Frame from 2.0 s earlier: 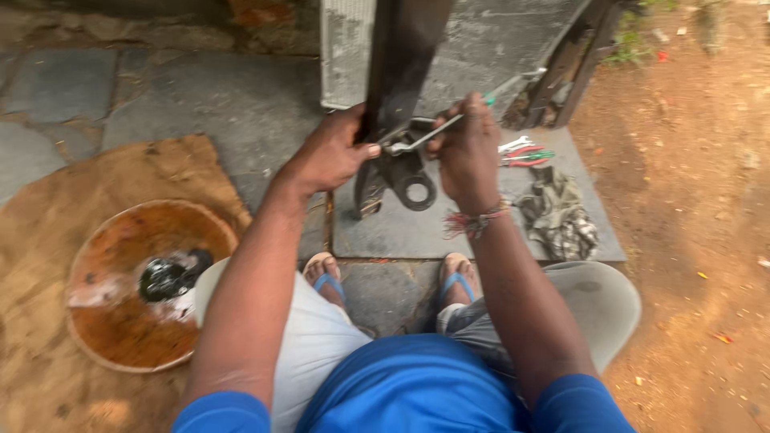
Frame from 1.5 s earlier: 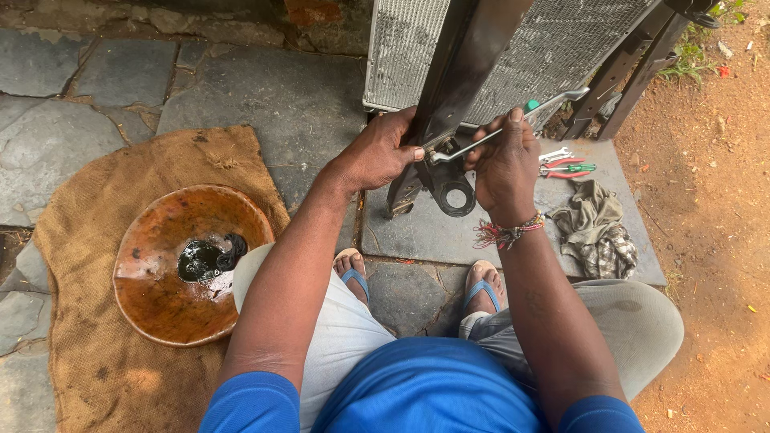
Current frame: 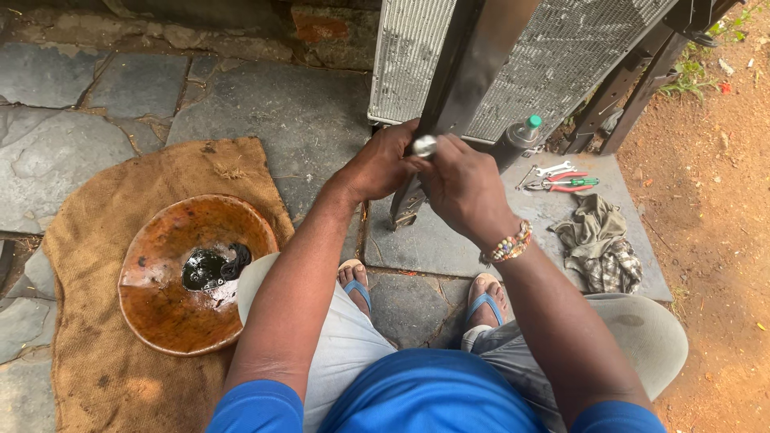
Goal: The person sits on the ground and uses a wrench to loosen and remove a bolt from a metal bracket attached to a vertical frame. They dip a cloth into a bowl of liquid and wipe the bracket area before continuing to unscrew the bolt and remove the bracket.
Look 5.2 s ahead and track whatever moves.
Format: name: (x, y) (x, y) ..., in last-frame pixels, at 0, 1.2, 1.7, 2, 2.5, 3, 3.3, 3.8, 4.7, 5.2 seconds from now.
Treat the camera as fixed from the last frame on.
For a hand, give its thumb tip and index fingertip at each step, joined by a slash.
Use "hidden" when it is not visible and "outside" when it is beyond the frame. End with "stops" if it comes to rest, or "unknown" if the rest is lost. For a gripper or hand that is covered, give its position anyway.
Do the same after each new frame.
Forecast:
long silver ring wrench: (425, 149) (499, 132) (499, 146) (451, 132) (503, 144) (435, 152) (521, 127) (505, 141) (503, 145) (450, 118)
right hand: (432, 148)/(438, 154) (472, 136)/(465, 150) (516, 131)/(495, 144) (447, 140)/(449, 153) (518, 129)/(497, 143) (437, 146)/(439, 160) (507, 126)/(490, 142) (515, 125)/(494, 139) (518, 132)/(497, 146) (443, 136)/(442, 146)

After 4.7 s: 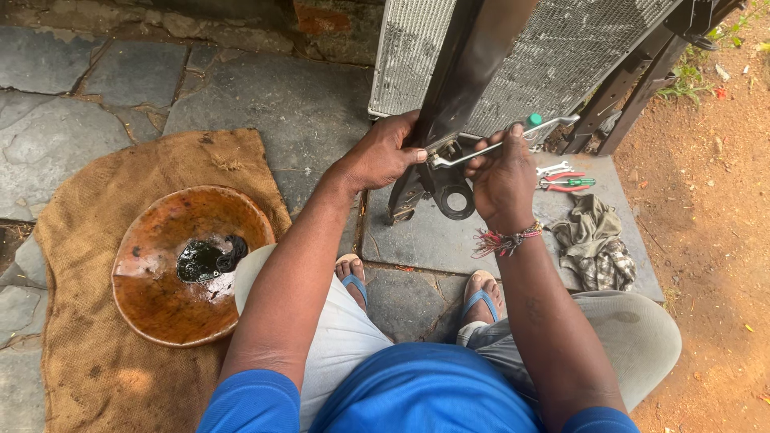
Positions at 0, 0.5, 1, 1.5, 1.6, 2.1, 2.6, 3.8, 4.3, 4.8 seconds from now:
long silver ring wrench: (505, 141) (454, 112) (511, 135) (502, 118) (457, 117) (506, 140) (509, 122) (519, 128) (499, 145) (453, 123)
right hand: (520, 128)/(498, 141) (447, 130)/(445, 140) (523, 123)/(500, 137) (486, 118)/(473, 133) (453, 126)/(453, 141) (524, 126)/(503, 139) (498, 115)/(479, 133) (507, 119)/(485, 139) (518, 133)/(497, 144) (452, 129)/(448, 144)

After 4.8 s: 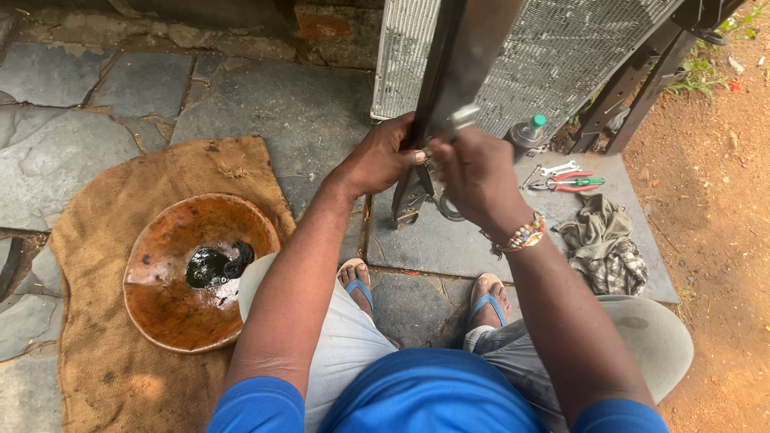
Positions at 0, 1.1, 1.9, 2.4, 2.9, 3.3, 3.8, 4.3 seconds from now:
long silver ring wrench: (451, 130) (449, 131) (509, 138) (519, 127) (504, 143) (450, 129) (506, 142) (496, 145)
right hand: (449, 136)/(447, 151) (437, 142)/(444, 158) (518, 124)/(496, 137) (505, 125)/(488, 140) (521, 127)/(499, 140) (442, 134)/(444, 145) (524, 125)/(502, 139) (516, 131)/(495, 145)

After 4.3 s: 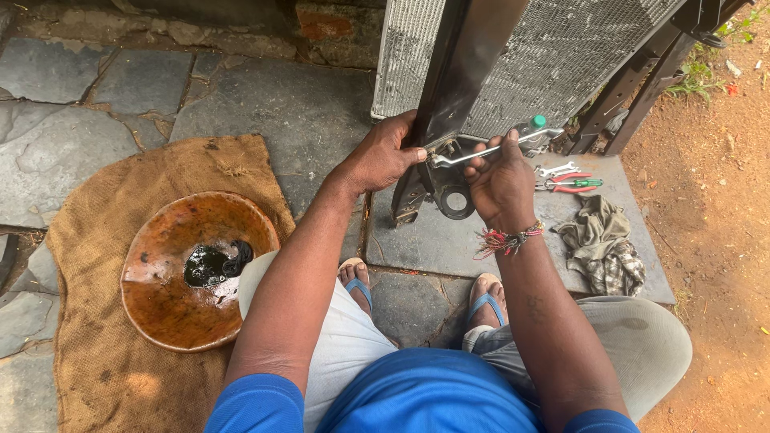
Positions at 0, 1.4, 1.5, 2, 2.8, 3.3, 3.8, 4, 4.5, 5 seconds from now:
long silver ring wrench: (498, 147) (508, 133) (503, 119) (515, 129) (457, 125) (503, 141) (480, 113) (468, 126) (501, 142) (475, 132)
right hand: (519, 133)/(497, 147) (513, 117)/(491, 134) (486, 116)/(471, 135) (521, 115)/(499, 132) (445, 133)/(448, 146) (520, 127)/(499, 141) (463, 120)/(456, 136) (456, 133)/(452, 145) (520, 128)/(497, 140) (452, 133)/(449, 147)

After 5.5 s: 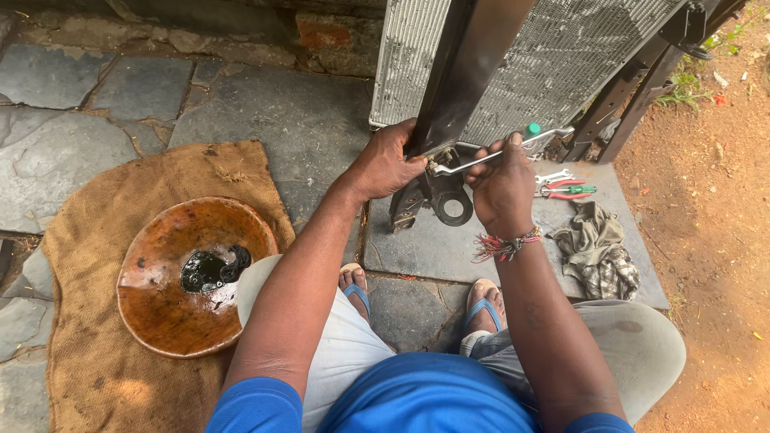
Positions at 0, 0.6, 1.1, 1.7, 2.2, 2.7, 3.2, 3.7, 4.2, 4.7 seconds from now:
long silver ring wrench: (503, 150) (459, 123) (499, 153) (508, 143) (514, 142) (498, 154) (469, 153) (502, 151) (508, 140) (517, 139)
right hand: (519, 137)/(498, 150) (455, 135)/(452, 150) (518, 139)/(495, 151) (513, 131)/(490, 145) (510, 137)/(490, 150) (517, 139)/(496, 151) (455, 154)/(451, 163) (519, 139)/(497, 152) (513, 128)/(492, 143) (514, 134)/(493, 146)

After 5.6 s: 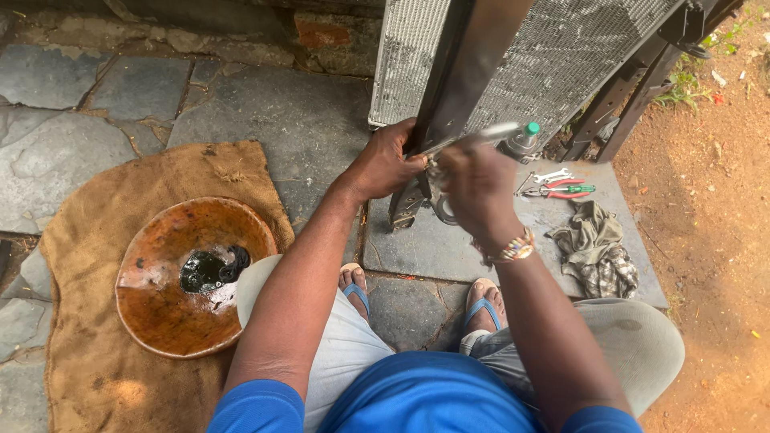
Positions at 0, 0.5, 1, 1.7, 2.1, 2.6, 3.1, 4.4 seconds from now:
long silver ring wrench: (474, 140) (497, 154) (484, 120) (497, 152) (493, 122) (518, 142) (473, 154) (467, 158)
left hand: (429, 157)/(434, 135) (426, 155)/(435, 131) (430, 154)/(437, 128) (422, 156)/(433, 131) (431, 155)/(434, 132) (423, 157)/(434, 132) (430, 159)/(441, 129) (443, 166)/(436, 163)
right hand: (457, 146)/(451, 159) (516, 139)/(496, 153) (466, 129)/(459, 145) (517, 136)/(496, 151) (471, 129)/(461, 145) (506, 142)/(492, 159) (458, 162)/(461, 140) (444, 177)/(460, 137)

